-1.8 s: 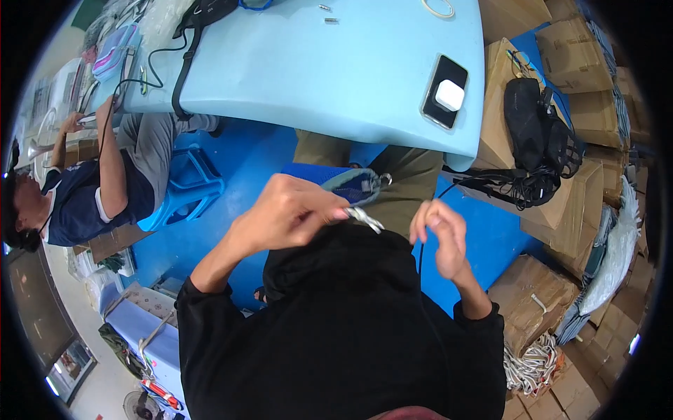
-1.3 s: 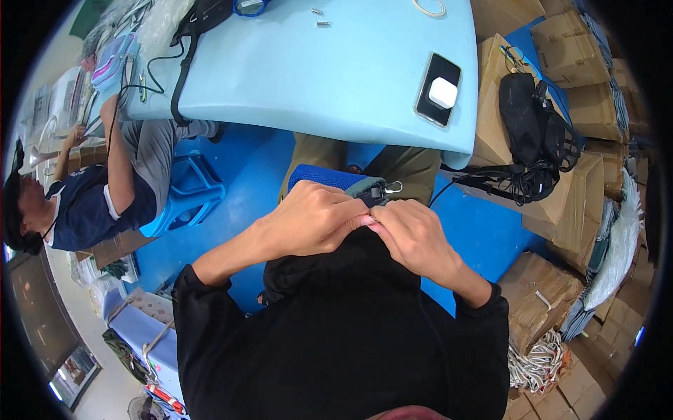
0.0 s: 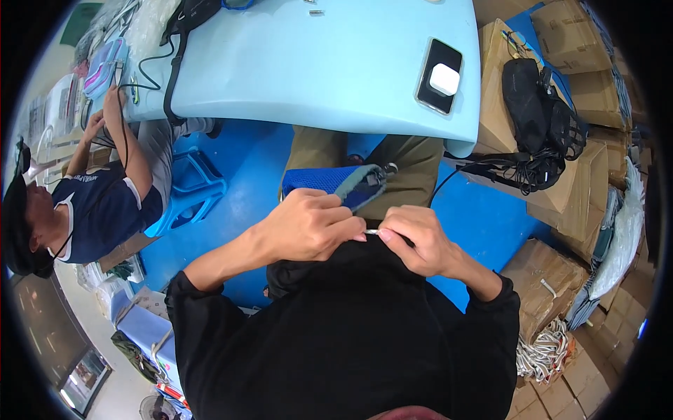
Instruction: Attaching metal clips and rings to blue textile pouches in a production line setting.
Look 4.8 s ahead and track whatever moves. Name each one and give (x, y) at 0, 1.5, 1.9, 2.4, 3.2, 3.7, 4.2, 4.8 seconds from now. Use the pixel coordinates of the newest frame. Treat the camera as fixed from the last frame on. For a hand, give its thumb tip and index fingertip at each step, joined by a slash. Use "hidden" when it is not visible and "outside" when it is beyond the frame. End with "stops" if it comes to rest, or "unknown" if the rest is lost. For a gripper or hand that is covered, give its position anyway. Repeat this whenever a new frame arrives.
blue mesh drawstring pouch: (332, 183) (332, 192) (317, 181) (284, 178) (300, 169) (319, 171) (347, 188) hidden
left hand: (354, 234)/(353, 226) (363, 239)/(364, 230) (337, 208)/(339, 201) (238, 167)/(253, 173) (240, 160)/(257, 165) (287, 147)/(300, 147) (331, 173)/(330, 163) unknown
right hand: (379, 235)/(387, 234) (387, 225)/(383, 220) (371, 161)/(372, 158) (352, 154)/(355, 147) (357, 161)/(356, 151) (335, 191)/(336, 157) (389, 163)/(379, 152) (291, 403)/outside

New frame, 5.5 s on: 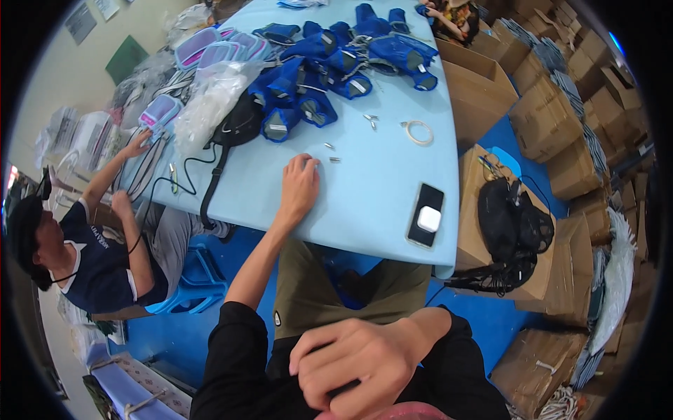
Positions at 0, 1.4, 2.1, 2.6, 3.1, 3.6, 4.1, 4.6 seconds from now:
blue mesh drawstring pouch: hidden (349, 66) (354, 209) (358, 210) (362, 220) (360, 227) (362, 250) (374, 256)
left hand: (314, 173)/(316, 163) (317, 177)/(316, 163) (315, 174)/(316, 156) (321, 183)/(322, 175) (317, 217)/(315, 212) (314, 241)/(310, 244) (264, 221)/(267, 219) (296, 230)/(291, 221)
right hand: (324, 419)/(330, 406) (340, 85)/(355, 60) (383, 251)/(382, 243) (383, 255)/(388, 246) (317, 252)/(321, 214) (346, 251)/(345, 240) (361, 274)/(375, 272) (369, 276)/(384, 275)

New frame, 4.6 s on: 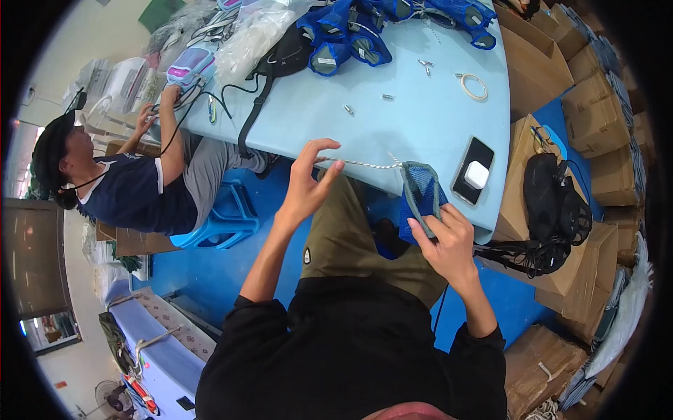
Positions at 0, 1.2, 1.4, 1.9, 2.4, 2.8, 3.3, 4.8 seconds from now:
blue mesh drawstring pouch: (421, 199) (388, 232) (382, 235) (388, 257) (394, 241) (393, 238) (382, 249) (384, 251)
left hand: (342, 161)/(338, 150) (371, 172)/(380, 180) (347, 164)/(357, 169) (326, 148)/(335, 151) (365, 190)/(372, 183) (339, 171)/(351, 173) (329, 134)/(338, 133) (340, 155)/(342, 154)
right hand: (412, 221)/(428, 224) (380, 266)/(382, 257) (376, 270)/(382, 263) (388, 277)/(395, 273) (388, 255)/(393, 246) (385, 256)/(389, 247) (373, 280)/(380, 274) (378, 280)/(385, 277)

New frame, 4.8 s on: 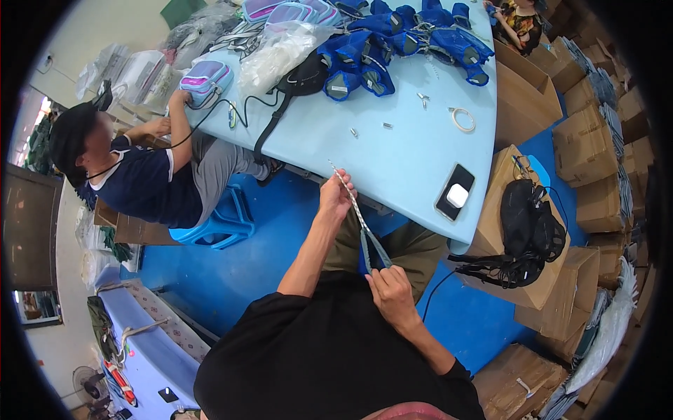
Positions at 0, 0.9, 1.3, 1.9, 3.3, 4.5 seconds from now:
blue mesh drawstring pouch: (373, 255) (385, 242) (375, 246) (381, 249) (388, 246) (398, 241)
left hand: (341, 171)/(343, 170) (369, 165)/(382, 174) (363, 168)/(382, 176) (379, 183)/(385, 188) (392, 174)/(400, 183) (397, 171)/(404, 175)
right hand: (367, 278)/(373, 276) (395, 225)/(402, 212) (378, 232)/(376, 221) (383, 223)/(383, 223) (387, 213)/(385, 205) (405, 183)/(396, 189)

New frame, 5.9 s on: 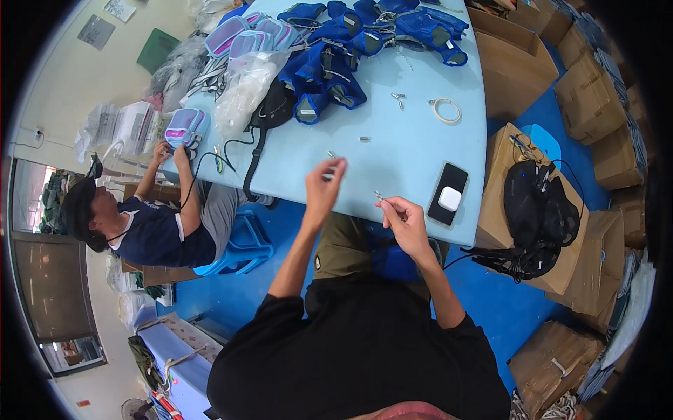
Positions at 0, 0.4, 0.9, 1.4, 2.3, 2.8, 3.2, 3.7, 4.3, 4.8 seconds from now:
small metal cord lock: (331, 154) (327, 158) (383, 209) (379, 213) (382, 215) (382, 217) (382, 219) (386, 216) (380, 222) (382, 224)
left hand: (353, 172)/(354, 167) (333, 158)/(328, 150) (377, 209)/(387, 198) (373, 213)/(384, 206) (367, 213)/(384, 207) (370, 217)/(385, 210) (369, 219)/(386, 212) (382, 226)/(386, 208) (372, 224)/(382, 216) (371, 223)/(382, 215)
right hand: (382, 203)/(376, 205) (387, 209)/(384, 213) (390, 214)/(385, 219) (390, 217)/(385, 221) (386, 217)/(385, 219) (386, 222)/(389, 219) (386, 221)/(387, 217) (389, 222)/(387, 217) (388, 224)/(387, 224) (386, 227)/(387, 227)

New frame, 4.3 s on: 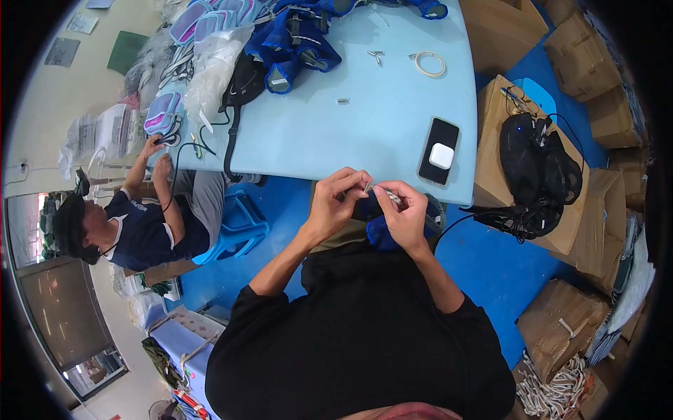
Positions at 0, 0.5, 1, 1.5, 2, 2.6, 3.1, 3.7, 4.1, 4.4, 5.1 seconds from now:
small metal cord lock: (368, 188) (370, 190) (371, 192) (371, 199) (372, 194) (375, 192) (378, 189) (410, 184) (414, 187) (407, 194) (407, 206)
left hand: (360, 190)/(370, 181) (358, 190)/(369, 180) (360, 192)/(371, 183) (361, 197)/(374, 189) (367, 198)/(375, 185) (377, 200)/(378, 183) (377, 194)/(380, 184) (383, 193)/(390, 185) (386, 191)/(393, 183) (394, 200)/(395, 192) (402, 213)/(401, 206)
right hand: (377, 189)/(376, 189) (375, 193)/(376, 192) (376, 194)/(378, 191) (377, 199)/(379, 197) (379, 192)/(376, 188) (384, 191)/(374, 184) (379, 196)/(378, 178) (397, 189)/(405, 169) (405, 190)/(407, 169) (400, 201)/(405, 182) (395, 209)/(400, 198)

